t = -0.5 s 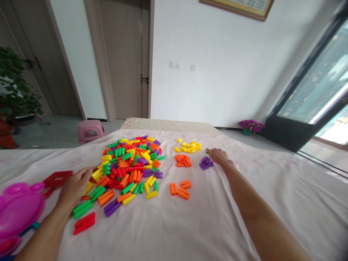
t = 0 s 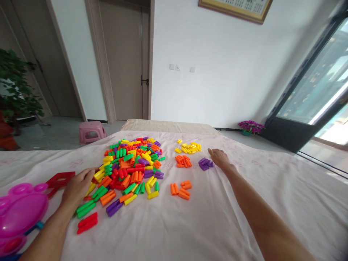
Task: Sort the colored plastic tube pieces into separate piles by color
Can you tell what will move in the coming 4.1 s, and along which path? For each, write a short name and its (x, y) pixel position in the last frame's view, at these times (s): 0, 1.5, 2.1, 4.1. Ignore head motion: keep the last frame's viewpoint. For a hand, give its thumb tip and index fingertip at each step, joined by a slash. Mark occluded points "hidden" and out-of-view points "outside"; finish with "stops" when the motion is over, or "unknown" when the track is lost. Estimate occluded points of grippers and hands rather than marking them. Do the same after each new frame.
orange tube piece: (157, 165) (157, 163) (180, 158) hidden
right hand: (209, 149)/(209, 154) (156, 168)/(156, 161) (182, 160)/(178, 154) (182, 144)/(180, 147)

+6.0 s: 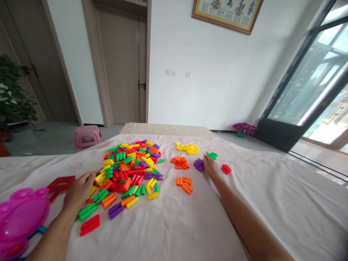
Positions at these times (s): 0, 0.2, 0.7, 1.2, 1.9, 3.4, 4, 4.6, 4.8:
purple tube piece: (158, 177) (158, 177) (158, 176) (200, 157) hidden hidden hidden hidden hidden
purple tube piece: (148, 175) (148, 175) (148, 175) (148, 175) (148, 175) (199, 163) hidden hidden hidden
purple tube piece: hidden hidden hidden hidden (149, 170) (149, 170) (144, 164) (204, 158) (207, 166)
right hand: (205, 159)/(203, 156) (195, 157)/(193, 154) (160, 175)/(159, 174) (203, 157)/(202, 157) (171, 164)/(168, 165) (197, 159)/(196, 158) (144, 164)/(143, 163) (207, 159)/(206, 158) (210, 164)/(208, 162)

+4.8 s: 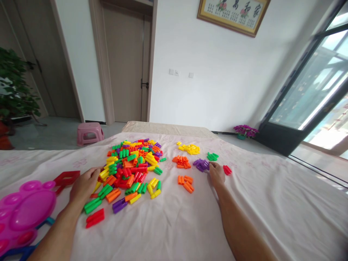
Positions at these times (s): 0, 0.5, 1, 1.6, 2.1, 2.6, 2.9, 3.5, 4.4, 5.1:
right hand: (211, 164)/(209, 162) (178, 160)/(175, 158) (154, 160)/(156, 159) (161, 160)/(161, 160) (159, 163)/(160, 163) (163, 166)/(161, 163) (159, 169)/(160, 165) (157, 165)/(157, 165) unknown

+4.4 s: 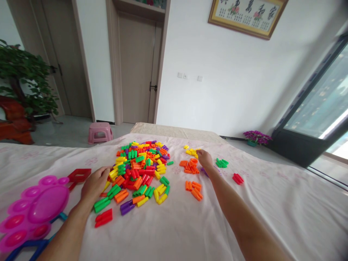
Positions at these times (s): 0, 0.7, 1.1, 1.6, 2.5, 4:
yellow tube piece: (162, 170) (161, 167) (181, 154) hidden hidden hidden
yellow tube piece: hidden hidden hidden hidden (166, 167) (192, 155)

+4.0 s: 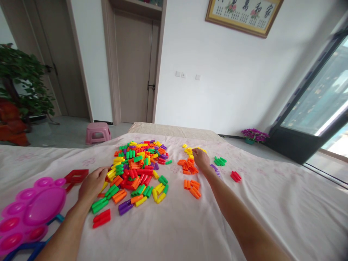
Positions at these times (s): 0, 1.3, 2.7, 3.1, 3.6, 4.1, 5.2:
yellow tube piece: (156, 175) (171, 158) hidden hidden hidden hidden hidden
yellow tube piece: (159, 188) (159, 188) (162, 185) (194, 150) hidden hidden hidden
green tube pieces: (163, 181) (163, 181) (163, 181) (163, 181) (163, 181) hidden (167, 189)
right hand: (195, 151)/(194, 151) (175, 158)/(175, 159) (163, 190)/(161, 187) (194, 154)/(194, 154) (172, 179)/(169, 178) (157, 201)/(157, 196) (170, 195)/(166, 189)

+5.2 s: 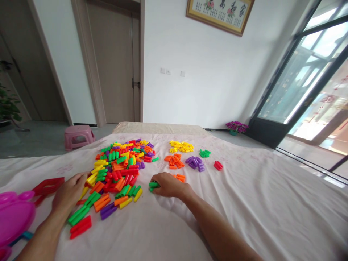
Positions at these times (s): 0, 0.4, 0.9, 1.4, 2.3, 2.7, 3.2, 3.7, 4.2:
green tube pieces: (154, 186) (197, 148) (207, 153) hidden hidden hidden hidden hidden hidden
single green tube piece: (156, 159) (156, 159) (156, 159) (156, 159) (196, 148) stops
right hand: (155, 191)/(152, 186) (193, 151)/(194, 149) (211, 156)/(208, 152) (180, 151)/(178, 151) (198, 150)/(198, 149) (211, 160)/(213, 158) (216, 162)/(214, 160) (162, 185)/(160, 182) (139, 199)/(136, 190)

